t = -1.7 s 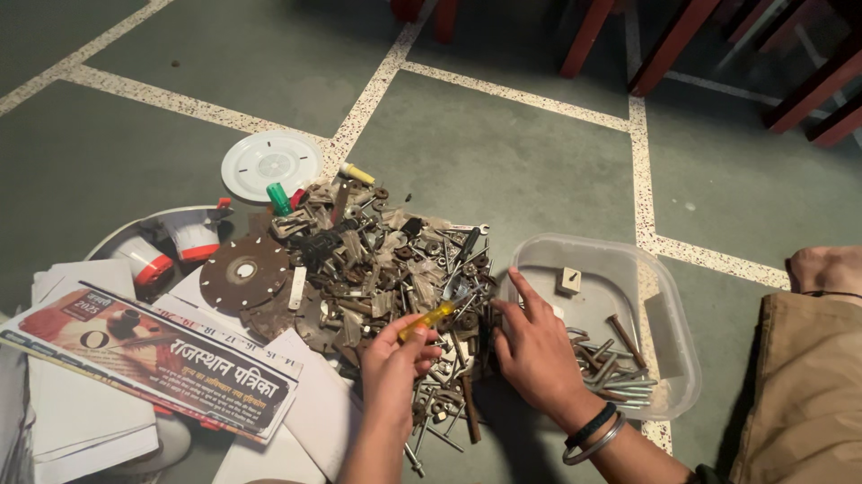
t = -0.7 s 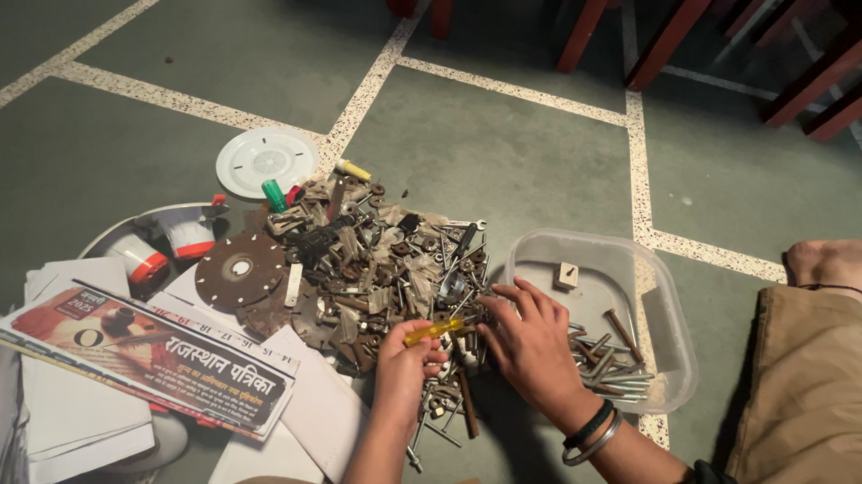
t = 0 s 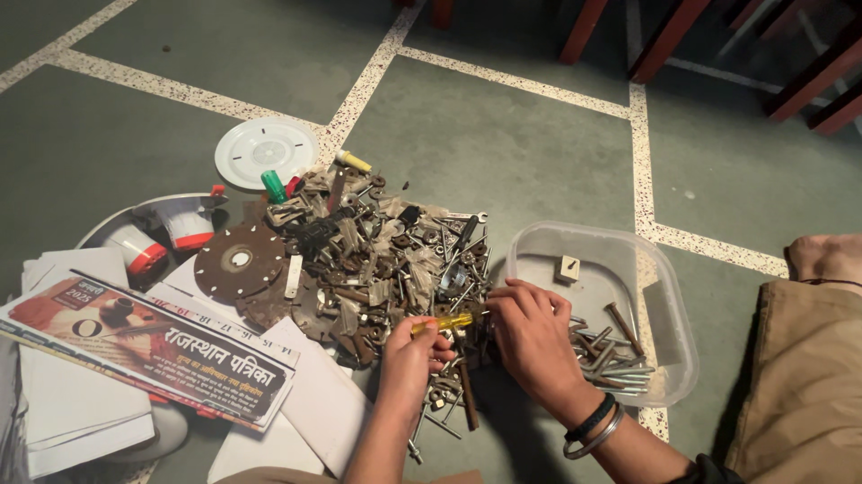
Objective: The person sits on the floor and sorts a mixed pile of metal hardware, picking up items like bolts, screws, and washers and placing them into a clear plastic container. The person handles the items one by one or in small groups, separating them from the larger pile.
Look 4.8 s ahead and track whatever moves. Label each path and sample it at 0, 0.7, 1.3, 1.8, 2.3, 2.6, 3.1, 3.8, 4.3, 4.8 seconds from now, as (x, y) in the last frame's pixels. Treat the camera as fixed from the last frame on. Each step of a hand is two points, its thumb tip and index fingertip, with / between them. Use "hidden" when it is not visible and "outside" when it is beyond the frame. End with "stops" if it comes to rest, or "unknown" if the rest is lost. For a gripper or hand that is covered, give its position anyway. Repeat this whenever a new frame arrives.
yellow-handled screwdriver: (444, 323) (443, 326) (432, 309) (455, 307) (485, 341) (578, 355) (588, 364) (597, 380) stops
left hand: (430, 324)/(438, 323) (433, 322)/(435, 321) (405, 305)/(405, 300) (434, 311)/(432, 282) (476, 336)/(462, 321) (572, 359)/(561, 342) (586, 373)/(598, 357) (492, 404)/(511, 372) (396, 411)/(391, 379) (416, 423)/(401, 377)
right hand: (499, 325)/(490, 303) (483, 331)/(483, 309) (485, 330)/(482, 310) (485, 333)/(486, 314) (537, 342)/(532, 332) (611, 378)/(612, 339) (629, 373)/(621, 356) (638, 380)/(630, 354) (486, 435)/(470, 394) (484, 418)/(477, 391)

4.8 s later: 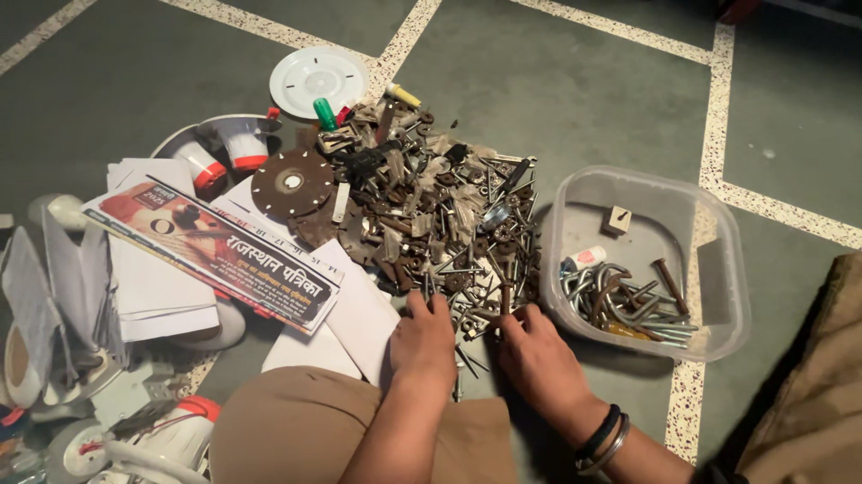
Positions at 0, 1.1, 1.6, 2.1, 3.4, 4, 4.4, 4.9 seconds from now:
long rusty bolt: (506, 304) (505, 306) (503, 315) (502, 317) (654, 302) (665, 305) (666, 303) (656, 297)
left hand: (442, 350)/(431, 308) (458, 351)/(456, 307) (456, 307)/(453, 289) (458, 300)/(462, 283) (603, 344)/(608, 300) (647, 359)/(634, 303) stops
right hand: (507, 351)/(503, 326) (499, 346)/(500, 336) (503, 352)/(504, 343) (503, 354)/(504, 344) (662, 319)/(659, 297) (674, 320)/(668, 304) stops

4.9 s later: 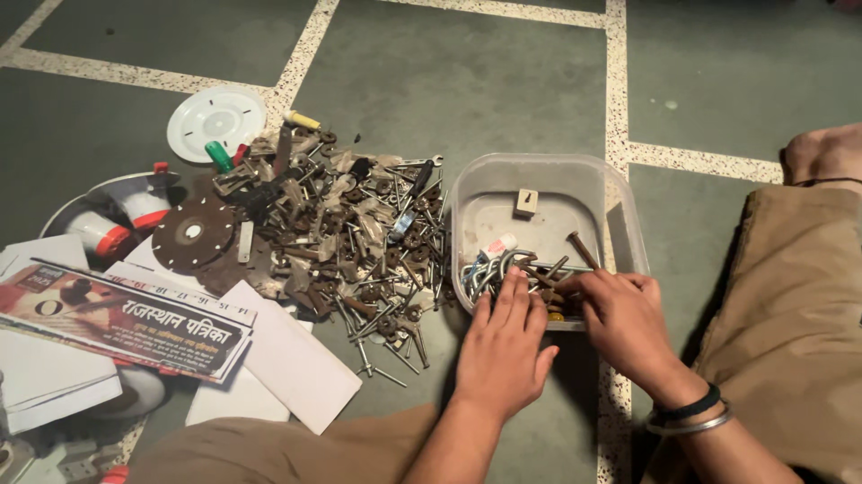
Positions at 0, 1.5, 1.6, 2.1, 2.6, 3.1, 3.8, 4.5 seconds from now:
left hand: (555, 352)/(535, 295) (362, 348)/(363, 324) (356, 340)/(364, 319) (385, 325)/(378, 321) (391, 331)/(388, 323) (383, 310)/(381, 303) (338, 275)/(358, 272) (326, 268)/(357, 261)
right hand: (585, 302)/(567, 288) (413, 348)/(397, 334) (410, 353)/(402, 335) (399, 356)/(384, 321) (402, 348)/(399, 332) (412, 318)/(414, 307) (395, 294)/(374, 267) (414, 291)/(406, 283)

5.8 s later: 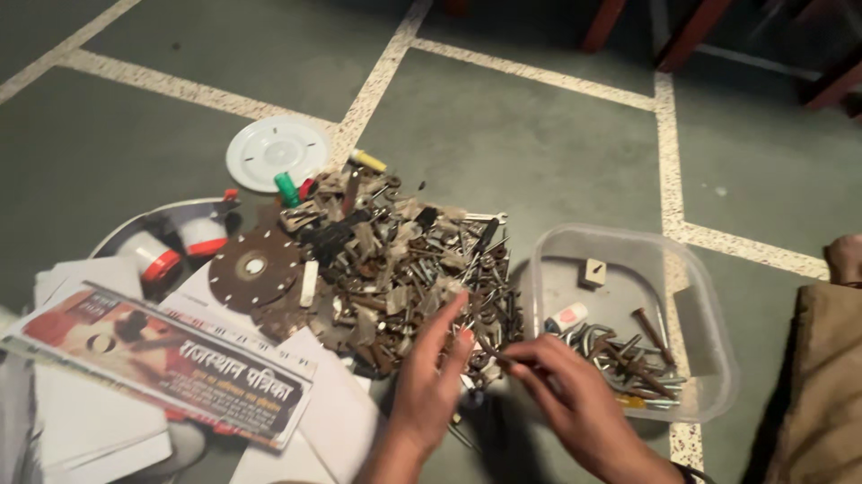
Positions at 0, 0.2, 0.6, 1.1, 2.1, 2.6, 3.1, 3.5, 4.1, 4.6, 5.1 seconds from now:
curved metal hook bolt: (501, 355) (585, 307) (628, 352) (623, 351) hidden hidden hidden hidden hidden hidden hidden
left hand: (464, 329)/(466, 290) (538, 386)/(520, 313) (637, 401)/(601, 327) (615, 378)/(591, 327) stops
right hand: (515, 373)/(510, 358) (602, 361)/(596, 344) (634, 372)/(629, 358) (628, 370)/(627, 357) stops

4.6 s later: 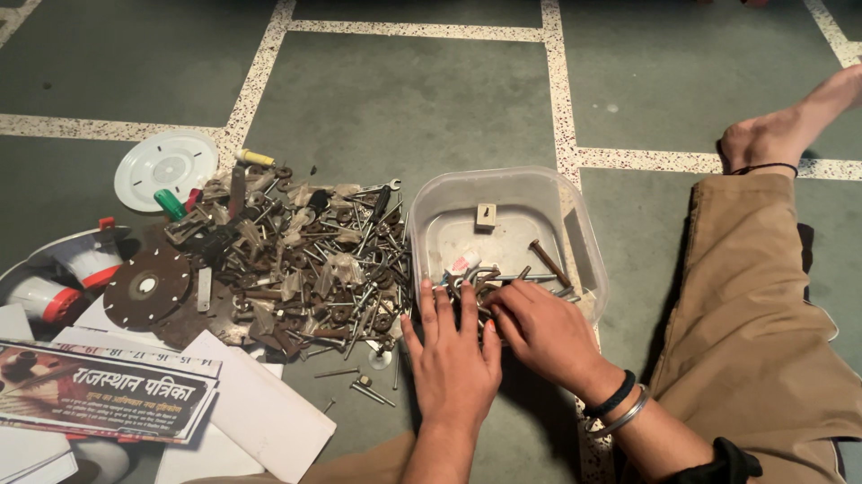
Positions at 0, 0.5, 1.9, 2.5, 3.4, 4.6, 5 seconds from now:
thick rusty hex bolt: hidden hidden hidden hidden (276, 297) (283, 314) (255, 305)
left hand: (489, 326)/(463, 285) (489, 325)/(463, 283) (445, 362)/(407, 288) (240, 339)/(209, 327) (272, 336)/(258, 327) (267, 329)/(245, 291) (252, 324)/(249, 292)
right hand: (497, 315)/(496, 303) (497, 316)/(497, 303) (510, 323)/(512, 256) (335, 372)/(307, 353) (303, 320)/(294, 302) (312, 348)/(314, 331) (300, 349)/(295, 318)

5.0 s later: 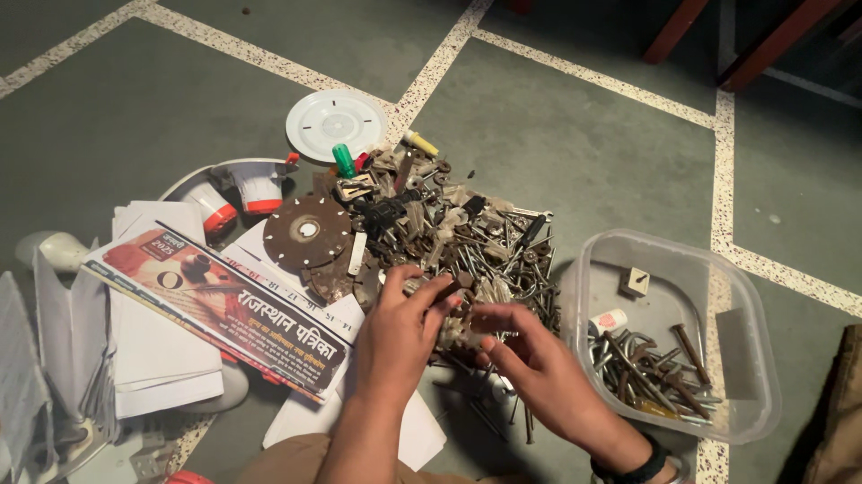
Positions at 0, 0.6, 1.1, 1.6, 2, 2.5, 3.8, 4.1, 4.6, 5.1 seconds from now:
thick rusty hex bolt: (450, 289) (517, 324) (692, 355) (669, 372) hidden hidden hidden hidden hidden hidden
left hand: (441, 305)/(449, 274) (504, 347)/(513, 301) (636, 452)/(642, 379) (626, 451)/(641, 386) (586, 406)/(611, 351) (430, 281)/(435, 270) (454, 332)/(446, 281) (447, 318)/(445, 285) (435, 293)/(423, 255) (435, 299)/(423, 268)
right hand: (482, 347)/(476, 313) (536, 338)/(527, 318) (690, 362)/(687, 328) (667, 381)/(663, 359) (673, 389)/(672, 362) (519, 323)/(516, 286) (478, 303)/(479, 281) (485, 296)/(482, 277) (482, 300)/(478, 281) (482, 306)/(489, 305)

